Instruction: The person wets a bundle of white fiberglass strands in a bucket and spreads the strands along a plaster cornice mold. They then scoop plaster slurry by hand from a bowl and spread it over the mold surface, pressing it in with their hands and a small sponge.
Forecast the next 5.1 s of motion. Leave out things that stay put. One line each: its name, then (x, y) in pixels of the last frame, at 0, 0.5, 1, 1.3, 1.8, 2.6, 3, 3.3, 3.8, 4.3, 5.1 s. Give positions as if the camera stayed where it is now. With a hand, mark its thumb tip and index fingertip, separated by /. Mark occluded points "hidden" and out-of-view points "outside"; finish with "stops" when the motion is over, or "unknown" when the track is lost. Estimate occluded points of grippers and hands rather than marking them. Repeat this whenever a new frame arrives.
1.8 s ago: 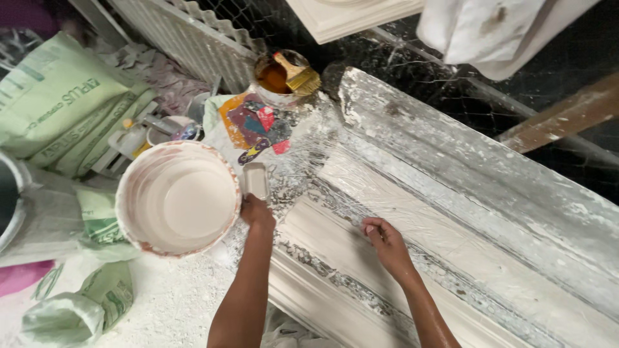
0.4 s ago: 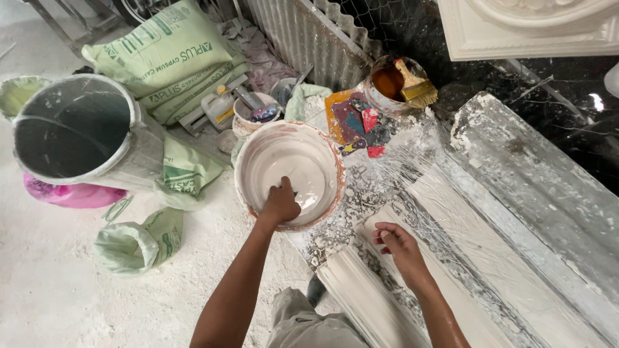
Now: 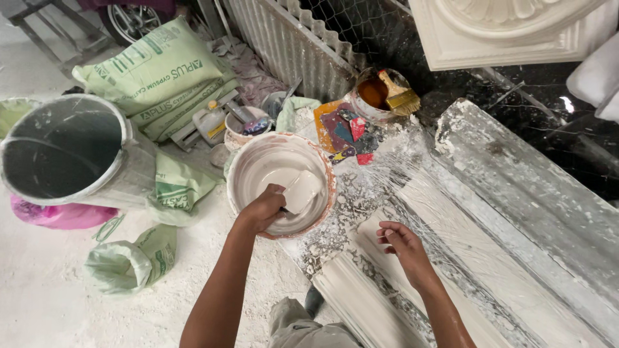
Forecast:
small plaster-coated rectangular scoop: (301, 192) (322, 170) (424, 183) (419, 184) (414, 187) (514, 270) outside outside outside outside outside
left hand: (285, 201)/(286, 188) (302, 181)/(305, 167) (403, 179)/(407, 170) (404, 180)/(405, 173) (402, 181)/(403, 174) (508, 257)/(509, 248) outside/(614, 334) outside outside outside outside
right hand: (390, 233)/(381, 227) (418, 246)/(409, 239) (484, 306)/(474, 296) (494, 324)/(486, 313) (502, 324)/(494, 312) outside outside outside outside outside outside

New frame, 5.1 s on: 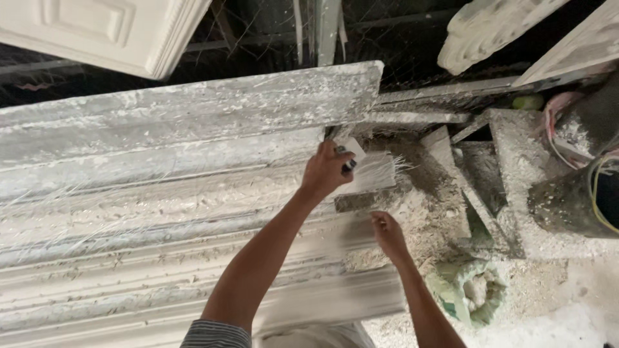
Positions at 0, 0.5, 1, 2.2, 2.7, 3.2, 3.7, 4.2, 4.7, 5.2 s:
small plaster-coated rectangular scoop: (352, 153) (373, 146) (190, 177) outside outside outside outside outside stops
left hand: (350, 173)/(352, 155) (382, 170)/(377, 150) (219, 195)/(206, 178) outside outside outside outside outside outside outside
right hand: (375, 218)/(372, 213) (374, 218)/(372, 214) (309, 213)/(307, 209) outside outside outside outside outside outside outside

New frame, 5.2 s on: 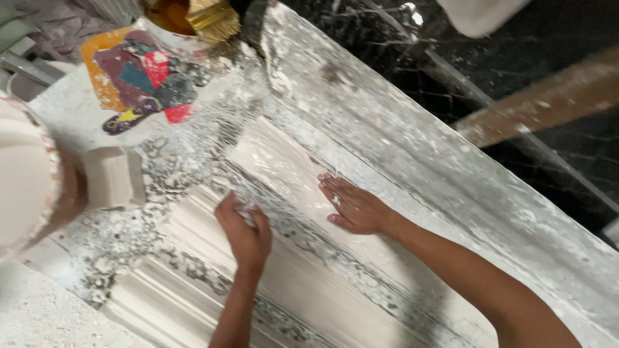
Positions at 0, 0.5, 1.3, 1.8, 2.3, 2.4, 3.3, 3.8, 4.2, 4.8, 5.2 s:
left hand: (253, 207)/(231, 190) (408, 324)/(392, 309) outside outside outside outside outside outside outside outside outside
right hand: (329, 216)/(323, 182) (434, 291)/(424, 256) outside outside outside outside outside outside outside outside outside/(522, 331)

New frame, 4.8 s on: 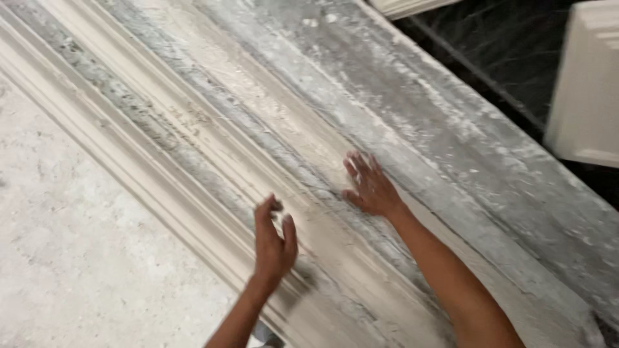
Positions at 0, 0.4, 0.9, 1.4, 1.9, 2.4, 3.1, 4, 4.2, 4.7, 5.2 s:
left hand: (288, 222)/(272, 200) (180, 160)/(158, 135) (102, 69)/(80, 48) outside outside outside outside outside outside outside outside
right hand: (342, 192)/(346, 161) (268, 127)/(274, 95) (176, 57)/(178, 24) outside outside (175, 22)/(180, 20) (157, 11)/(157, 7) (159, 14)/(166, 16) (154, 7)/(163, 9) outside outside

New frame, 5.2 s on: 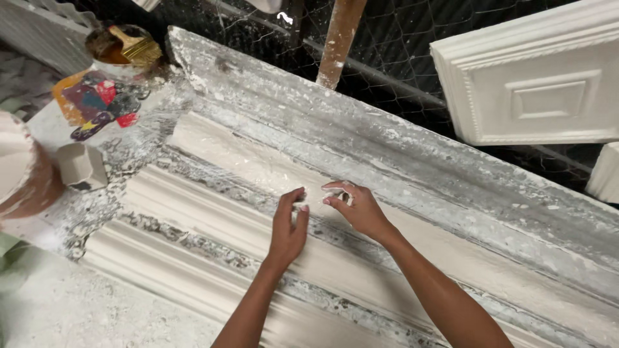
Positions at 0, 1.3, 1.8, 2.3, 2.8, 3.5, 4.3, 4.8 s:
left hand: (302, 208)/(299, 191) (98, 307)/(81, 297) (203, 222)/(193, 204) (193, 178)/(182, 162) (191, 179)/(181, 165) (197, 181)/(187, 169) (195, 181)/(185, 168) (197, 177)/(190, 162)
right hand: (326, 201)/(324, 190) (218, 255)/(215, 246) (296, 197)/(298, 176) (240, 180)/(236, 157) (193, 163)/(189, 137) (210, 174)/(206, 150) (246, 176)/(246, 156) (279, 179)/(280, 167)

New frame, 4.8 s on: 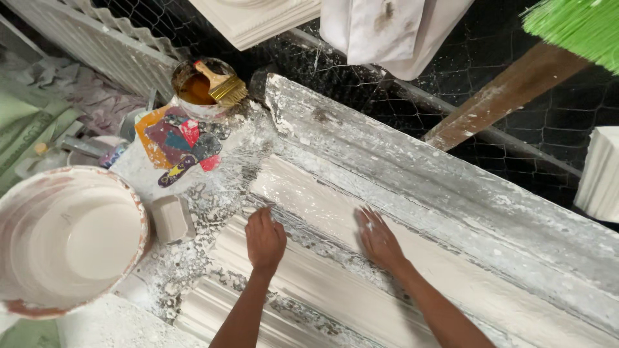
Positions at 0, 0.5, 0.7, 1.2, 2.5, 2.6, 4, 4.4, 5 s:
left hand: (275, 222)/(268, 206) (273, 165)/(281, 153) (271, 174)/(274, 169) (263, 182)/(267, 181) (380, 224)/(405, 230) (393, 228)/(422, 237) (383, 232)/(398, 230) (438, 262)/(453, 261) (552, 312)/(571, 306)
right hand: (359, 228)/(357, 212) (352, 167)/(340, 185) (360, 188)/(350, 197) (286, 196)/(294, 184) (397, 272)/(416, 262) (404, 275)/(421, 265) (425, 268)/(449, 266) (462, 294)/(485, 287) outside/(586, 345)

